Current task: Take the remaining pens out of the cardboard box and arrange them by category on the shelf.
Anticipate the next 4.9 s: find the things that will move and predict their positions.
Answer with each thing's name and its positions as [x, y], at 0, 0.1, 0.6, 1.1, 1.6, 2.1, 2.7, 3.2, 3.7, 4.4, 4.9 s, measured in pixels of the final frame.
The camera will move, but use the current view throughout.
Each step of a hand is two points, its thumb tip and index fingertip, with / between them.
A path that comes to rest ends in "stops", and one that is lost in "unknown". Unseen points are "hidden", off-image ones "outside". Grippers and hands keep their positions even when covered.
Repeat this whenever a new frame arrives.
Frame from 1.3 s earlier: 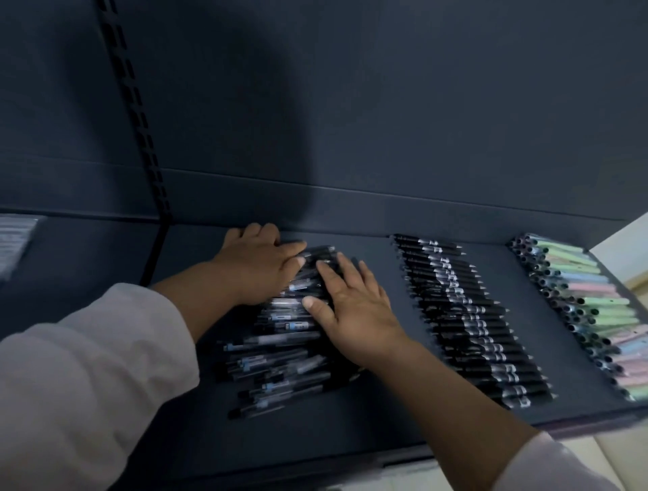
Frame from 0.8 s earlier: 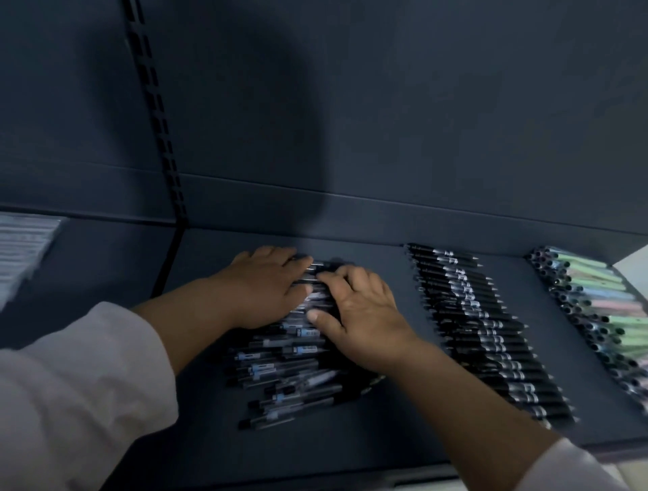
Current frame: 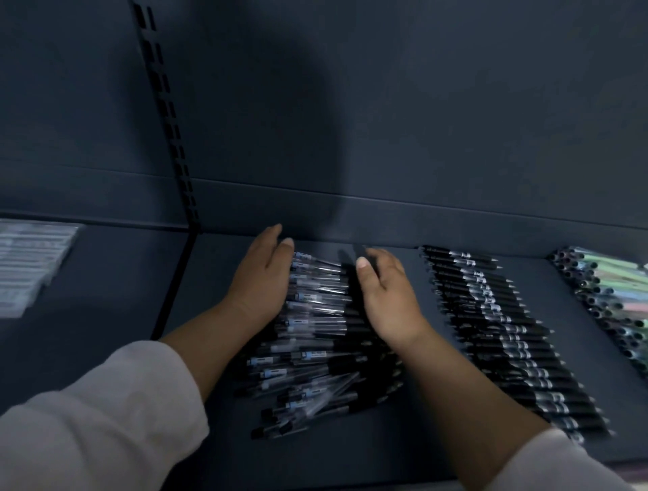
bunch of clear pens with black grips: [322, 339] [322, 340] [323, 325] [327, 337] [332, 345] [329, 348] [320, 341] [322, 346] [324, 347] [318, 341] [318, 341]
left hand: [288, 239]/[282, 220] [303, 242]/[293, 222] [340, 427]/[328, 304] [325, 411]/[283, 315] [303, 410]/[270, 330] [279, 388]/[241, 318] [300, 326]/[272, 277] [313, 283]/[314, 240] [316, 286]/[316, 247] [148, 420]/[142, 360] outside
right hand: [358, 260]/[364, 246] [345, 259]/[349, 244] [339, 343]/[336, 300] [342, 385]/[360, 328] [367, 406]/[383, 341] [357, 391]/[385, 333] [330, 324]/[360, 283] [328, 289]/[338, 255] [327, 284]/[335, 254] [265, 385]/[269, 320] outside

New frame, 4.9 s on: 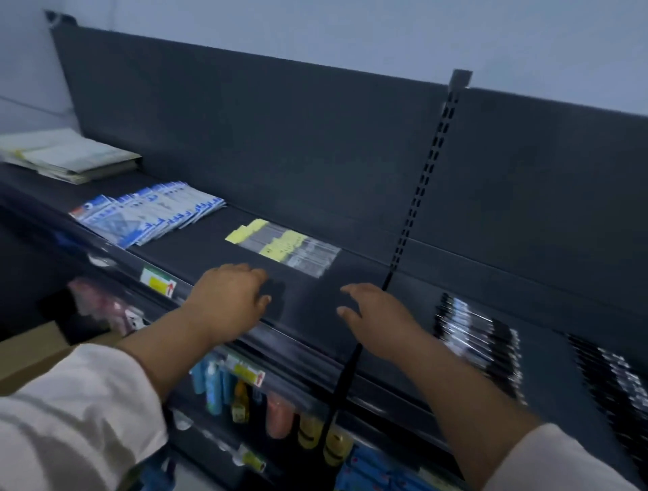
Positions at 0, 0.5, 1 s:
left hand: [272, 294]/[266, 276] [231, 257]/[237, 232] [255, 238]/[249, 213]
right hand: [337, 306]/[340, 282] [278, 262]/[298, 246] [289, 256]/[318, 247]

